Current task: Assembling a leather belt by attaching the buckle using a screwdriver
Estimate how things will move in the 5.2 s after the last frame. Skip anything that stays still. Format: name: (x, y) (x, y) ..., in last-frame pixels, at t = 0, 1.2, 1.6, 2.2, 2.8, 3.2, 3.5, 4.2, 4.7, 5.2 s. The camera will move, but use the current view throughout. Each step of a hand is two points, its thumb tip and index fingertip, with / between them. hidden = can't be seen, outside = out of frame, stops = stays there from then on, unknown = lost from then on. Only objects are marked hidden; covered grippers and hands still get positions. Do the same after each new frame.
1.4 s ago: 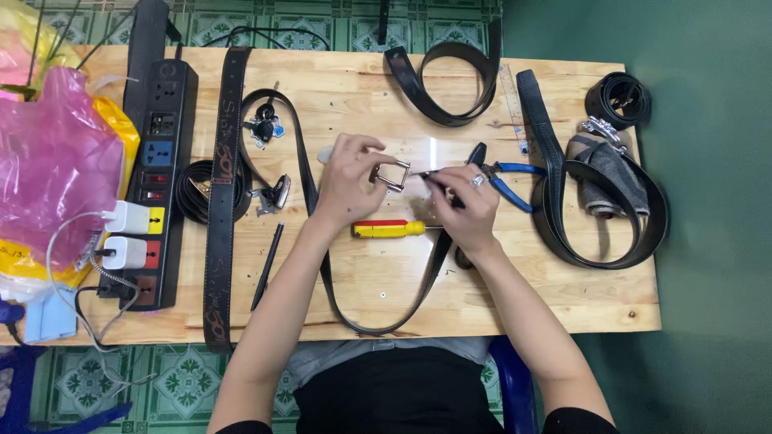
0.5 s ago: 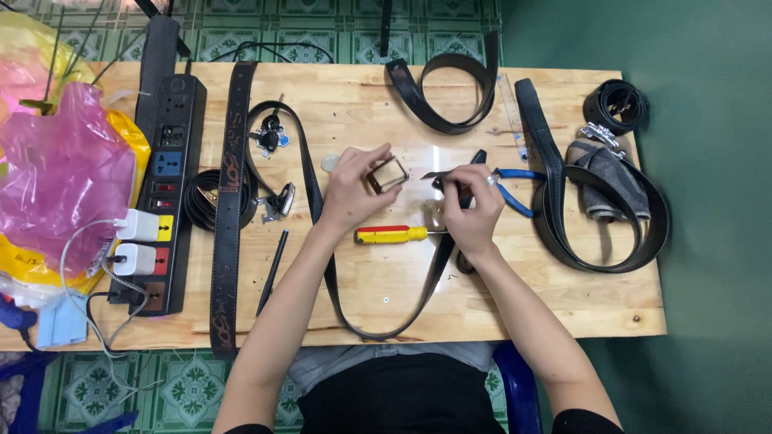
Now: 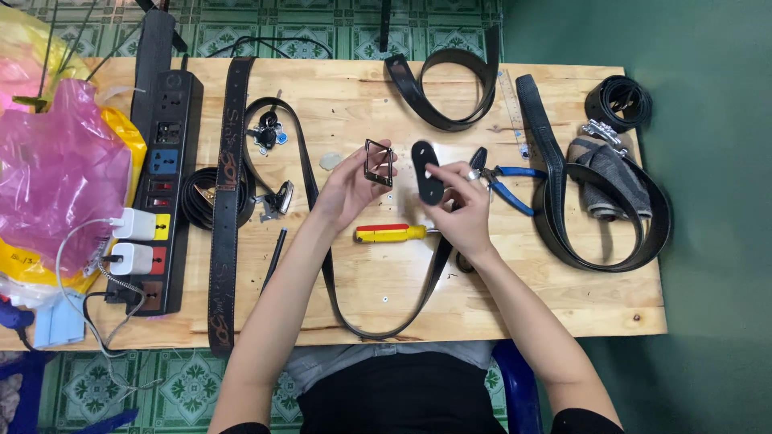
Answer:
metal belt buckle: (379, 163) (379, 166) (399, 158) (379, 143) (363, 147) (375, 149) (387, 154) (395, 162) (407, 166) (416, 172)
small black leather tab: (427, 171) (408, 199) (405, 195) (405, 194) (400, 195) (399, 190) (405, 190) (422, 165) (415, 180) (418, 176)
left hand: (363, 153)/(388, 142) (359, 155)/(384, 153) (377, 159)/(400, 157) (383, 161)/(393, 152) (379, 158)/(371, 159) (391, 165)/(377, 165) (400, 171)/(388, 170) (403, 172)/(394, 166) (405, 172)/(406, 153) (401, 172)/(411, 153)
right hand: (417, 192)/(427, 164) (415, 205)/(420, 210) (406, 204)/(408, 211) (406, 204)/(409, 207) (406, 209)/(407, 210) (412, 199)/(410, 200) (416, 197)/(409, 193) (427, 183)/(427, 173) (423, 185)/(424, 171) (430, 179)/(446, 169)

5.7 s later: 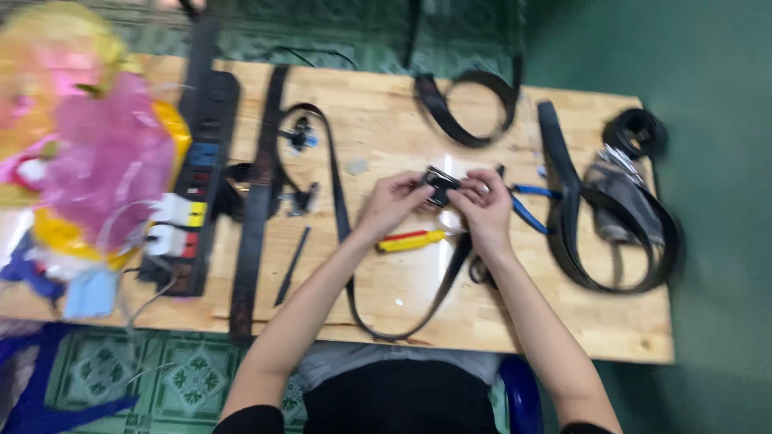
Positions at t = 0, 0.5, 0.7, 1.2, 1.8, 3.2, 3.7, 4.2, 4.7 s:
metal belt buckle: (438, 184) (424, 191) (422, 193) (420, 190) (418, 192) (430, 190) (431, 188) (435, 191) (441, 198)
small black leather tab: (443, 189) (438, 188) (440, 188) (446, 186) (447, 189) (459, 193) (460, 192) (465, 189) (458, 194)
left hand: (435, 193)/(436, 181) (438, 205)/(430, 188) (443, 208)/(434, 185) (441, 201)/(419, 195) (439, 206)/(432, 180) (433, 195)/(430, 177) (432, 190)/(429, 174) (437, 195)/(437, 172) (448, 209)/(447, 181)
right hand: (450, 194)/(470, 175) (445, 199)/(457, 183) (441, 199)/(455, 184) (449, 197)/(456, 186) (442, 203)/(446, 198) (451, 197)/(464, 177) (451, 196)/(465, 178) (459, 193)/(476, 175) (452, 197)/(466, 178)

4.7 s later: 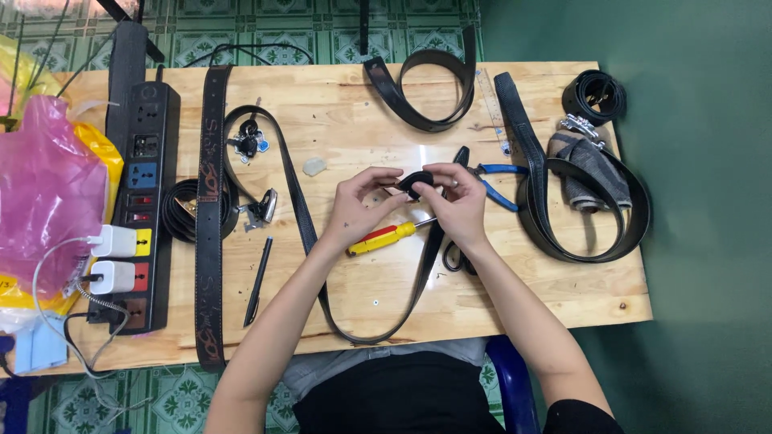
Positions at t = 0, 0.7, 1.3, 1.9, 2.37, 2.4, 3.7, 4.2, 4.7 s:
metal belt buckle: (401, 188) (368, 179) (374, 184) (380, 202) (384, 209) (384, 210) (388, 210) (389, 213) (380, 202)
small black leather tab: (417, 182) (365, 160) (373, 161) (387, 178) (397, 189) (396, 190) (402, 190) (403, 197) (386, 178)
black keeper loop: hidden (428, 181) (426, 181) (416, 169) (406, 175) (404, 176) (407, 185) (404, 200) (387, 188)
left hand: (410, 199)/(404, 170) (368, 168)/(360, 157) (376, 172)/(368, 161) (388, 188)/(386, 172) (394, 194)/(396, 180) (394, 194)/(396, 180) (400, 197)/(399, 175) (399, 194)/(398, 181) (383, 178)/(380, 171)
right hand: (412, 186)/(423, 164) (447, 167)/(465, 143) (431, 192)/(432, 180) (422, 175)/(426, 169) (411, 182)/(414, 175) (410, 182)/(413, 176) (413, 183)/(414, 175) (407, 187)/(406, 179) (449, 160)/(447, 157)

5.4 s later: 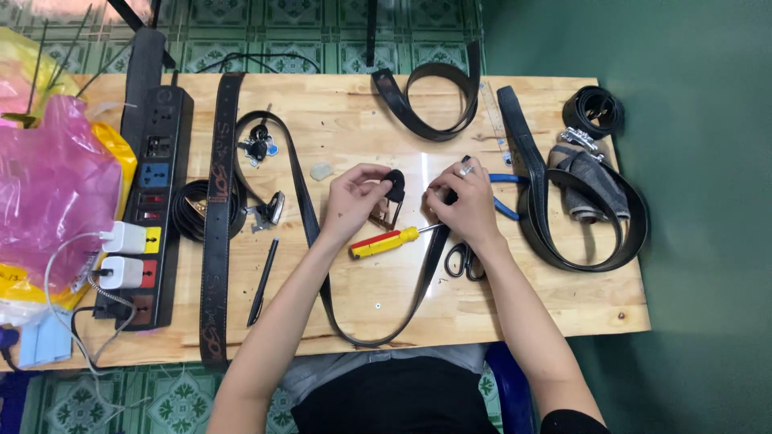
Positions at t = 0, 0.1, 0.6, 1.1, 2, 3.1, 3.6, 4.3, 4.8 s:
metal belt buckle: (385, 213) (386, 213) (389, 213) (390, 219) (400, 221) (401, 225) (405, 223) (397, 223) (376, 215)
small black leather tab: (393, 184) (393, 186) (400, 194) (399, 200) (406, 206) (407, 207) (410, 201) (402, 198) (382, 187)
tiny metal screw: hidden (425, 192) (418, 188) (412, 192) (409, 197) hidden hidden hidden hidden
left hand: (390, 182)/(389, 168) (390, 184)/(387, 174) (399, 193)/(399, 191) (398, 204)/(398, 193) (401, 201)/(407, 195) (402, 204)/(409, 197) (408, 205)/(410, 193) (402, 196)/(401, 192) (378, 182)/(378, 182)
right hand: (430, 191)/(432, 188) (428, 190)/(428, 188) (415, 194)/(418, 183) (414, 194)/(415, 182) (417, 199)/(411, 189) (416, 206)/(409, 189) (414, 200)/(423, 170) (412, 192)/(428, 180) (456, 163)/(462, 150)

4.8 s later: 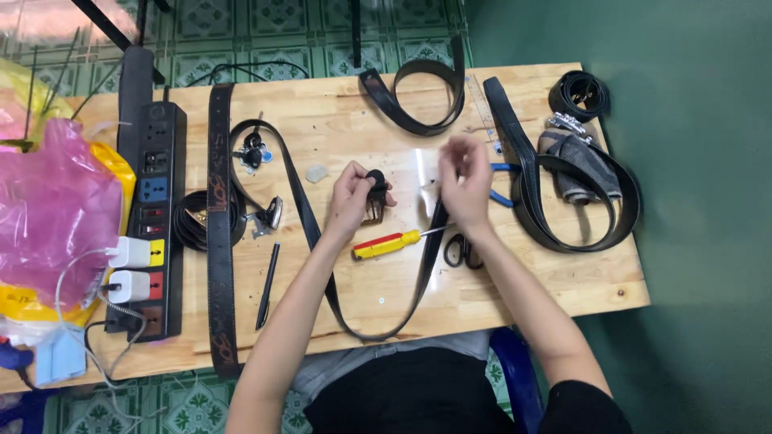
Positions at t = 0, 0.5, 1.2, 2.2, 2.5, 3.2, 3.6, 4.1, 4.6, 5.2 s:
small black leather tab: (376, 183) (375, 179) (375, 181) (377, 184) (384, 196) (393, 196) (394, 194) (391, 198) stops
curled black leather belt strap: (420, 129) (419, 124) (424, 41) (412, 76) (434, 113) (458, 122) (452, 119) (441, 120) (459, 119) (459, 123)
left hand: (373, 179)/(373, 179) (375, 173)/(372, 176) (371, 172)/(364, 182) (383, 179)/(383, 183) (390, 195)/(392, 194) (393, 192)/(395, 195) (391, 183)/(395, 190) (388, 184)/(388, 196) (398, 203)/(397, 192) (392, 197)/(400, 196)
right hand: (446, 154)/(452, 140) (447, 94)/(455, 90) outside (418, 22)/(416, 40) (410, 168)/(405, 163) (407, 192)/(422, 182) (403, 195)/(418, 187) (393, 200)/(406, 195) (404, 195)/(418, 190) (406, 193)/(420, 191)

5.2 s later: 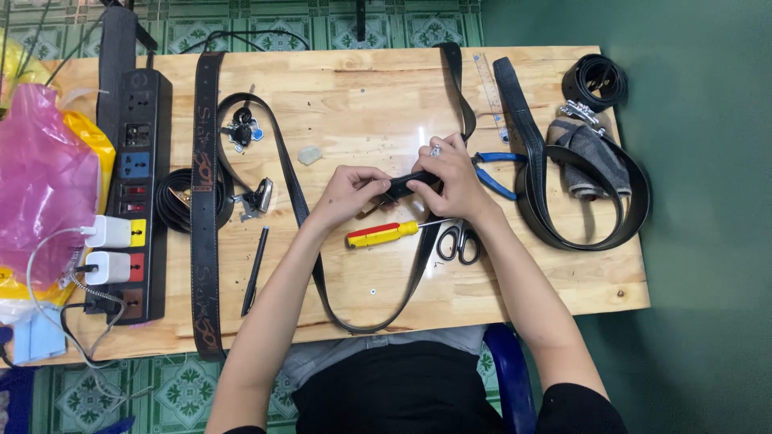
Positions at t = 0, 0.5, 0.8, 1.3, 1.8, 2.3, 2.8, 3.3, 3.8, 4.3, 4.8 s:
metal belt buckle: (368, 209) (364, 209) (366, 209) (370, 217) (380, 212) (387, 207) (389, 211) (402, 207) (410, 207) (410, 207) (398, 190)
black keeper loop: hidden hidden hidden hidden hidden (389, 190) (390, 193) (401, 199) (405, 196) (401, 190) (396, 184)
curled black leather belt strap: (464, 108) (463, 106) (460, 107) (436, 112) (411, 111) (411, 108) (410, 109) (403, 111) (390, 111) (378, 110) (368, 108)
left hand: (388, 185)/(397, 184) (392, 188)/(396, 185) (391, 197)/(395, 186) (395, 202)/(394, 187) (392, 189)/(380, 160) (388, 176)/(392, 161) (385, 186)/(381, 144) (396, 203)/(393, 159) (397, 191)/(390, 159) (397, 185)/(389, 163) (385, 174)/(375, 155)
right hand: (403, 183)/(419, 181) (401, 181)/(416, 176) (399, 180)/(415, 176) (398, 180)/(416, 157) (405, 166)/(405, 155) (392, 183)/(397, 181) (398, 180)/(397, 170) (403, 183)/(404, 178) (407, 169)/(401, 138) (408, 171)/(399, 142) (401, 176)/(404, 165)

